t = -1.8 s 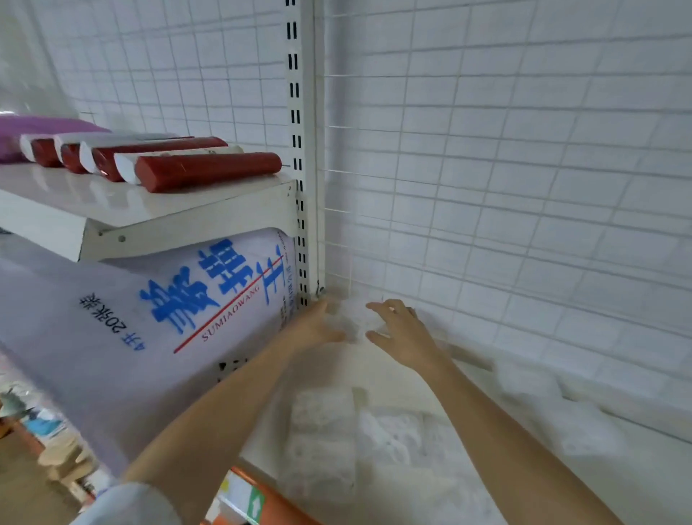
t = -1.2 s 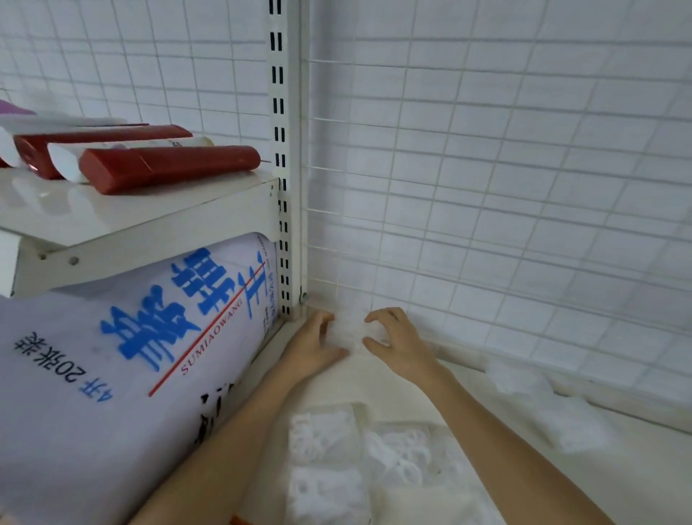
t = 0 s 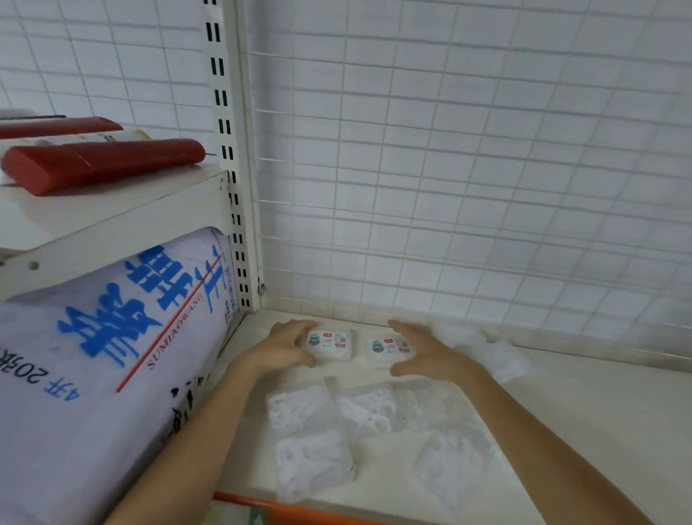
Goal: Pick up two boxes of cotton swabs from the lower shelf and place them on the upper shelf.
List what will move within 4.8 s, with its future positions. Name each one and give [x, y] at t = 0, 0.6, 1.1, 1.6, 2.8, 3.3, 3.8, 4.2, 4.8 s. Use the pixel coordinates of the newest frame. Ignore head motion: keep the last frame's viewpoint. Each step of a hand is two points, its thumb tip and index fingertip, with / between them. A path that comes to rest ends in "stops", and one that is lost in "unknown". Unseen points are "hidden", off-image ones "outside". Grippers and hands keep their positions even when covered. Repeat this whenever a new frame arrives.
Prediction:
clear cotton swab box: [328, 343] [390, 333] outside outside outside outside outside outside outside
clear cotton swab box: [389, 347] [495, 365] outside hidden outside outside outside outside outside
left hand: [314, 359]/[317, 322] [378, 356]/[380, 311] outside outside outside outside outside outside outside
right hand: [389, 372]/[387, 324] [487, 387]/[505, 337] outside unknown

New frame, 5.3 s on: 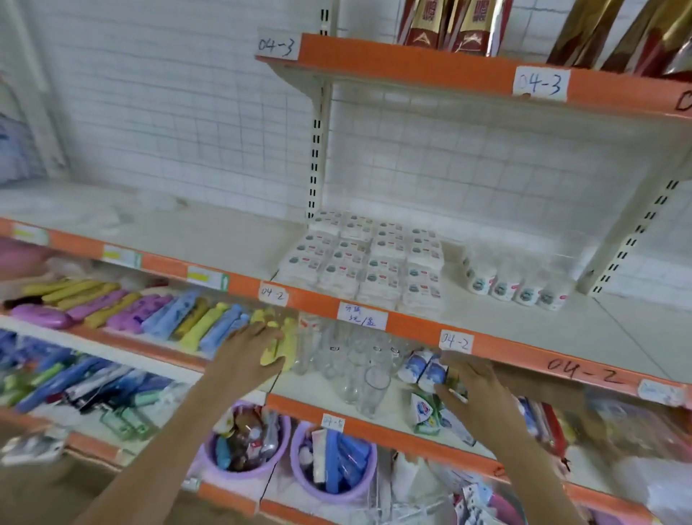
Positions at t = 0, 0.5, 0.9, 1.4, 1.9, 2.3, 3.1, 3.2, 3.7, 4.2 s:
clear cotton swab box: hidden hidden hidden hidden [16, 189] [16, 189] [34, 181] [33, 182] [26, 183] [28, 180]
clear cotton swab box: hidden hidden hidden hidden [57, 201] [57, 201] [76, 194] [76, 193] [74, 189] [81, 191]
left hand: [280, 369]/[275, 354] outside outside outside outside [14, 194]/[26, 190] [37, 185]/[53, 182] [34, 189]/[53, 183] [30, 174]/[32, 179] [29, 188]/[37, 173]
right hand: [440, 401]/[443, 375] [222, 378]/[223, 351] [54, 312]/[62, 290] [21, 243]/[30, 229] [29, 184]/[31, 170] [42, 203]/[42, 188] [66, 199]/[71, 183] [66, 199]/[71, 183] [76, 175]/[78, 178] [66, 193]/[89, 178]

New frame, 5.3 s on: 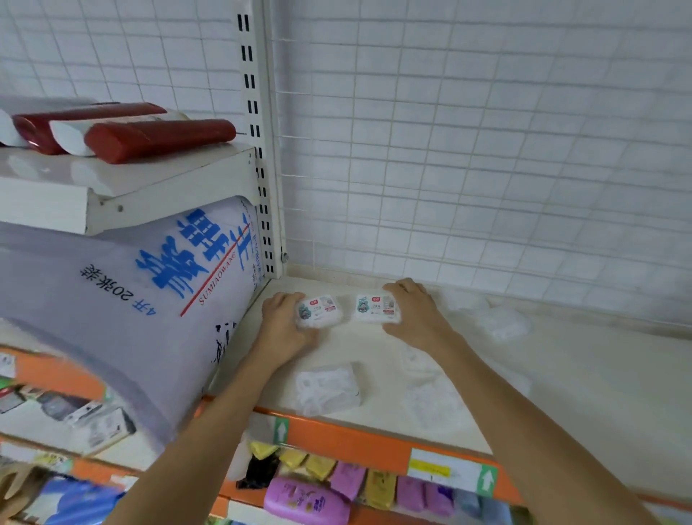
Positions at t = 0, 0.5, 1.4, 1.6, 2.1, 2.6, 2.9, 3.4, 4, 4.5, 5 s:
clear cotton swab box: [319, 312] [396, 353] outside outside outside outside outside outside outside outside outside
clear cotton swab box: [377, 307] [557, 418] hidden hidden hidden outside outside outside outside outside outside
left hand: [317, 331]/[303, 293] [384, 378]/[391, 325] outside outside outside outside outside outside outside outside outside
right hand: [385, 322]/[384, 283] [553, 457]/[578, 396] unknown

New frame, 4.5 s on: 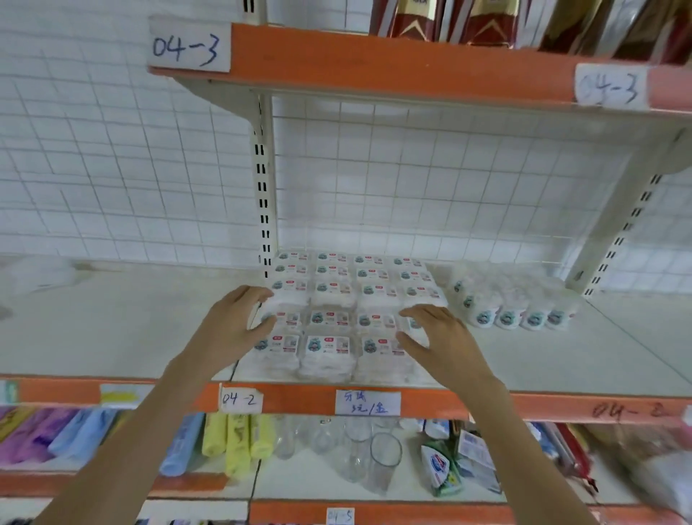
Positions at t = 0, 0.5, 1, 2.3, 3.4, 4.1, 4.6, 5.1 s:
left hand: [276, 314]/[272, 293] outside/[193, 519] outside outside outside outside outside outside
right hand: [398, 333]/[400, 313] [384, 498]/[382, 469] outside outside outside outside outside/[5, 271] outside/[96, 507]

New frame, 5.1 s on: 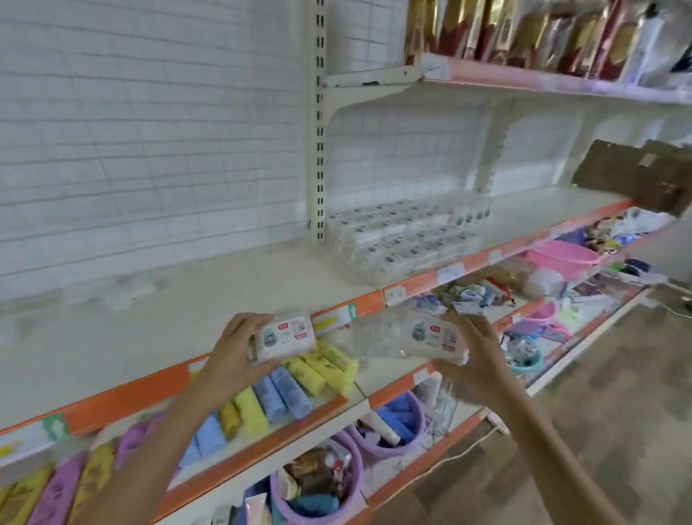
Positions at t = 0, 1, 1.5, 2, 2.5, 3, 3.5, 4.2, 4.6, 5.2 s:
clear cotton swab box: [283, 337] [444, 232] [437, 221] [431, 227] [431, 227] [433, 225] [433, 225] hidden hidden hidden
clear cotton swab box: [435, 338] [530, 255] [460, 220] [449, 223] [449, 222] [453, 220] [453, 220] hidden hidden hidden
left hand: [282, 362]/[278, 318] [456, 244]/[431, 225] [450, 224]/[418, 214] [433, 232]/[415, 220] [434, 231]/[415, 218] [437, 228]/[419, 217] [484, 301]/[468, 301] [579, 509]/[542, 508] outside [46, 524]/outside
right hand: [436, 362]/[440, 315] [528, 271]/[532, 241] [464, 230]/[455, 209] [453, 232]/[445, 217] [453, 232]/[446, 218] [474, 221]/[465, 208] [535, 271]/[523, 268] [534, 362]/[511, 350] [424, 402]/[394, 385] [223, 335]/[200, 316]

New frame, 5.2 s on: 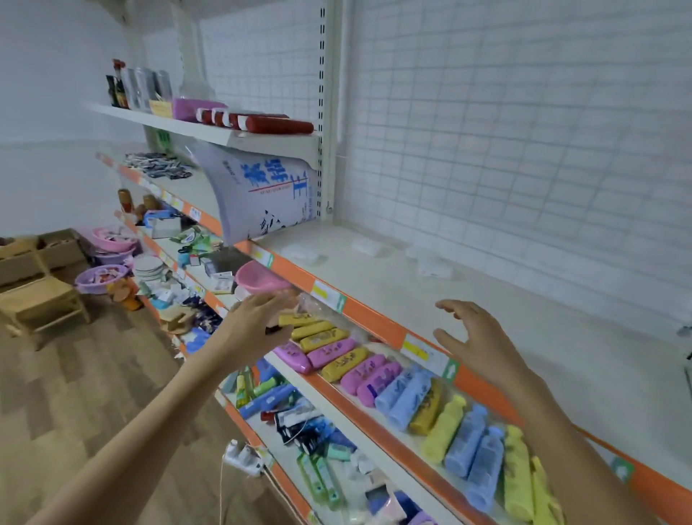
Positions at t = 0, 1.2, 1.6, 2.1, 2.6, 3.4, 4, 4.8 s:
clear cotton swab box: [368, 247] [367, 244] [360, 239] [358, 242] [357, 244] [426, 268] [617, 504] outside
clear cotton swab box: [419, 252] [405, 240] [378, 232] [377, 240] [380, 244] [470, 297] outside hidden
left hand: [291, 323]/[295, 299] [356, 246]/[365, 240] [356, 227]/[356, 234] [355, 229]/[359, 234] [346, 251]/[358, 237] [406, 275]/[424, 248] [566, 507]/[635, 475] outside
right hand: [435, 332]/[435, 306] [410, 261]/[418, 247] [394, 240]/[396, 241] [398, 246]/[394, 249] [384, 269]/[404, 257] [478, 339]/[517, 314] outside unknown

